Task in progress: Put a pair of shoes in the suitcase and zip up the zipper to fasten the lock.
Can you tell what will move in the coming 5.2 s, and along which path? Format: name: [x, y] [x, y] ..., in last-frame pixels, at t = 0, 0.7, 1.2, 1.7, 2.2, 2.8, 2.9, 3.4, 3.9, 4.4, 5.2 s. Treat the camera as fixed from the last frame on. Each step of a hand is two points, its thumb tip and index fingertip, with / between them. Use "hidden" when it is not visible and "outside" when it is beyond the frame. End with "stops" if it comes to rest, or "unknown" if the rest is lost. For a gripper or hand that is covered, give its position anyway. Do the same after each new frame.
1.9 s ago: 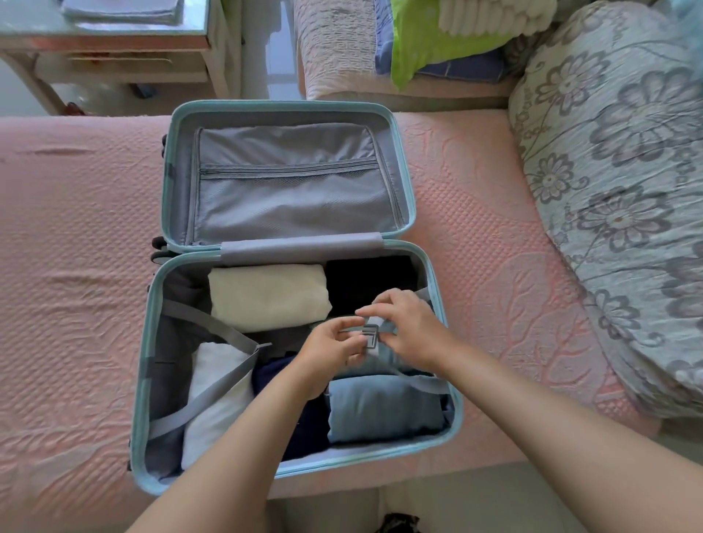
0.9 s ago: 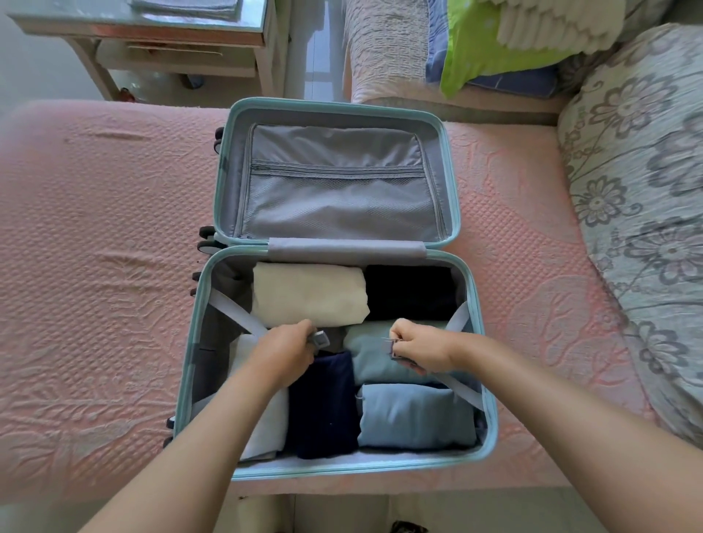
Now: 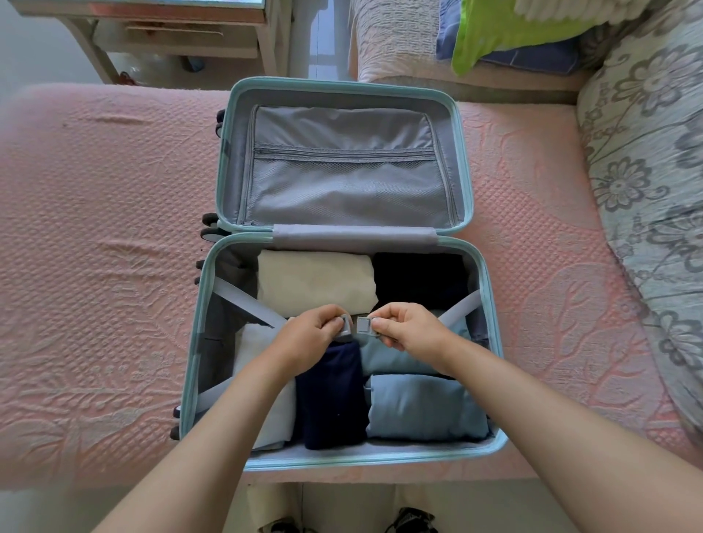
light blue hard-shell suitcase: [345, 275] [345, 275] [345, 275] [338, 250] [356, 218] [388, 213] [394, 222] [367, 273] [358, 334] [360, 364] [362, 361]
left hand: [341, 317]/[348, 326] [348, 317]/[349, 325] [399, 243]/[396, 232] [409, 176]/[409, 155] [431, 100]/[447, 43] [478, 37]/[522, 14] [475, 53]/[524, 25] [470, 199]/[478, 25] [516, 360]/[493, 237] [455, 331]/[437, 276] [482, 328]/[452, 268]
right hand: [371, 321]/[366, 325] [356, 333]/[359, 324] [455, 229]/[444, 222] [465, 164]/[476, 149] [489, 156]/[479, 144] [539, 112]/[581, 30] [546, 75]/outside [586, 209]/[593, 28] [592, 408]/[543, 268] [492, 340]/[474, 280] [493, 328]/[486, 262]

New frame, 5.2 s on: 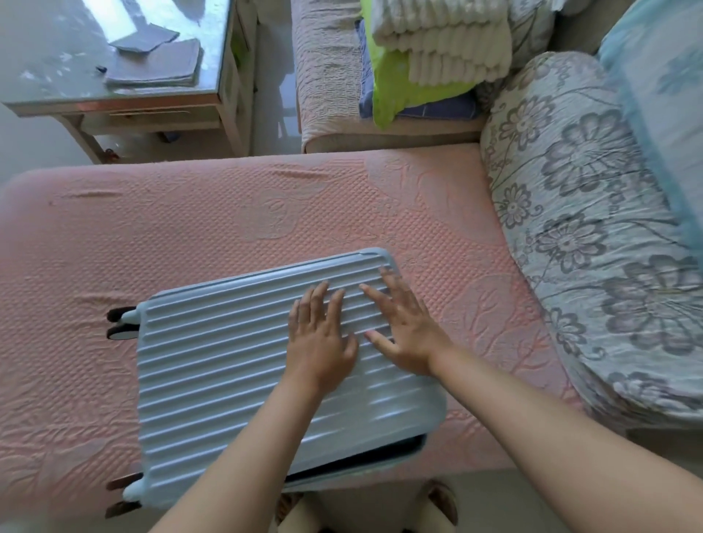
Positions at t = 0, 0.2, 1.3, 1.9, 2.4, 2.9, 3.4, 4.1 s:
light blue hard-shell suitcase: [283, 374] [283, 378] [268, 324] [272, 291] [254, 267] [253, 309] [229, 385] [209, 383]
left hand: [356, 334]/[339, 290] [395, 394]/[389, 348] [349, 349]/[346, 296] [286, 364]/[293, 325] [296, 303]/[283, 269] [329, 286]/[325, 263] [320, 391]/[296, 365] [250, 405]/[220, 394]
right hand: [366, 333]/[364, 283] [415, 410]/[415, 336] [402, 316]/[394, 269] [338, 341]/[317, 303] [357, 268]/[375, 231] [348, 289]/[367, 257] [304, 417]/[300, 383] [284, 370]/[312, 316]

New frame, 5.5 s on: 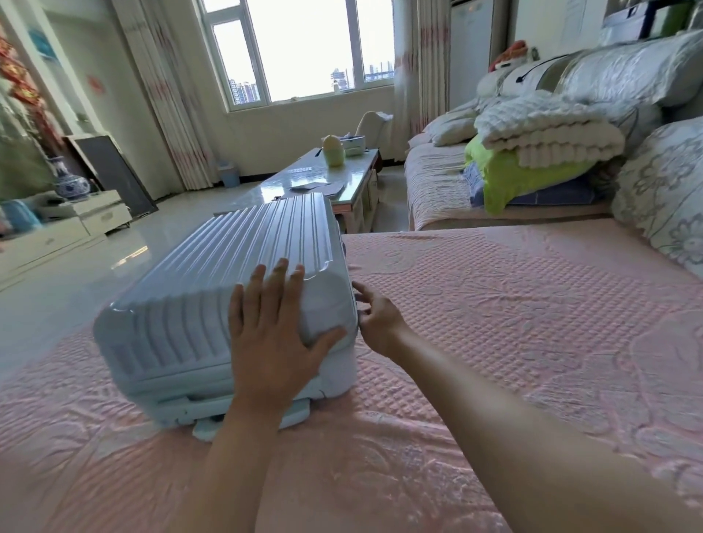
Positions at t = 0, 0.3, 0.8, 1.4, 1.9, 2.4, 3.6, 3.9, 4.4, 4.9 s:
light blue hard-shell suitcase: [242, 302] [234, 299] [229, 304] [248, 301] [290, 296] [344, 286] [359, 281] [373, 276] [382, 270] [418, 253]
left hand: [337, 321]/[290, 270] [320, 321]/[274, 275] [306, 328]/[282, 267] [218, 337]/[135, 307] [245, 323]/[177, 295] [363, 349]/[361, 306] [366, 330]/[349, 263] [445, 303]/[424, 244] [387, 324]/[386, 264] [409, 335]/[411, 288]
right hand: [353, 314]/[347, 284] [348, 313]/[345, 324] [301, 375]/[311, 390] [329, 353]/[330, 377] [343, 348]/[352, 369] [458, 336]/[452, 357] [397, 377]/[419, 405] [490, 347]/[484, 367] [438, 360]/[422, 284] [514, 318]/[491, 285]

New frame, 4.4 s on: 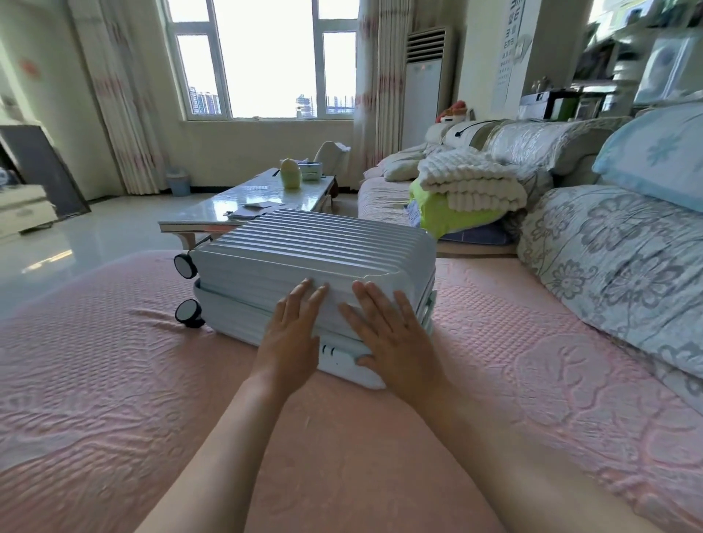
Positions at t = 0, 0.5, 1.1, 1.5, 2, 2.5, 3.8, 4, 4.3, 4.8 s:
light blue hard-shell suitcase: [316, 286] [351, 274] [352, 275] [363, 295] [371, 303] [364, 305] [357, 301] [358, 298] [363, 300] [372, 297]
left hand: [318, 334]/[320, 281] [338, 346]/[343, 304] [332, 324]/[335, 314] [372, 357]/[375, 351] [391, 316]/[380, 275] [404, 282]/[377, 260] [454, 301]/[423, 254] [449, 295]/[408, 254] [451, 296]/[411, 257] [335, 315]/[335, 317]
right hand: [360, 367]/[349, 300] [425, 333]/[409, 305] [383, 333]/[377, 320] [421, 349]/[422, 344] [433, 329]/[435, 284] [505, 319]/[493, 305] [518, 308]/[515, 317] [524, 318]/[517, 319] [438, 326]/[437, 343] [332, 352]/[338, 367]

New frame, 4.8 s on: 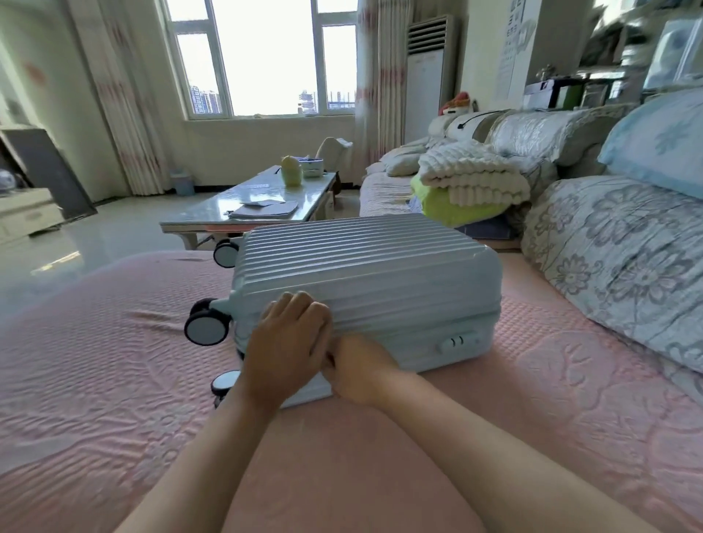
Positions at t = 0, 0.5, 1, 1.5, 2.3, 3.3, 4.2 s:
light blue hard-shell suitcase: [362, 299] [352, 304] [357, 301] [362, 301] [361, 300] [383, 313] [422, 294]
left hand: [324, 319]/[324, 321] [299, 355]/[295, 373] [310, 362]/[286, 360] [297, 344]/[286, 360] [237, 368]/[239, 379] [287, 312]/[310, 282] [453, 326]/[444, 267]
right hand: [323, 356]/[330, 371] [302, 377]/[290, 361] [330, 358]/[324, 351] [325, 355]/[322, 353] [278, 343]/[263, 296] [342, 394]/[371, 304] [568, 329]/[508, 279]

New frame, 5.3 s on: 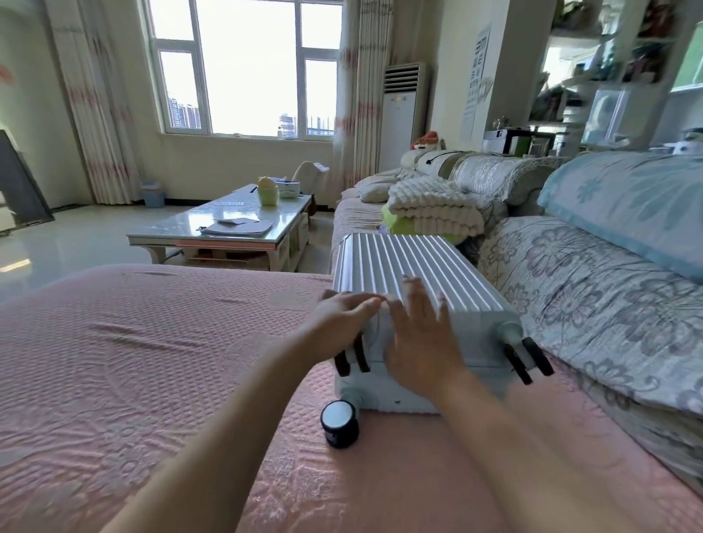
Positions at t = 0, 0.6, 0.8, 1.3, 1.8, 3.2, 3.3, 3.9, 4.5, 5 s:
light blue hard-shell suitcase: [417, 313] [403, 312] [404, 309] [405, 308] [432, 318] [426, 318] [411, 321] [399, 319] [385, 322] [357, 321]
left hand: [382, 296]/[388, 296] [319, 342]/[326, 315] [320, 336]/[324, 351] [332, 348]/[324, 369] [401, 404]/[406, 412] [402, 334]/[412, 285] [370, 331]/[384, 291] [497, 322]/[472, 293] [434, 347]/[437, 304] [365, 355]/[338, 306]
right hand: [391, 341]/[391, 296] [347, 368]/[361, 298] [351, 364]/[361, 297] [381, 329]/[370, 279] [418, 365]/[424, 349] [516, 372]/[509, 380] [501, 378]/[493, 383] [485, 379]/[482, 389] [460, 359]/[460, 365] [380, 353]/[384, 366]

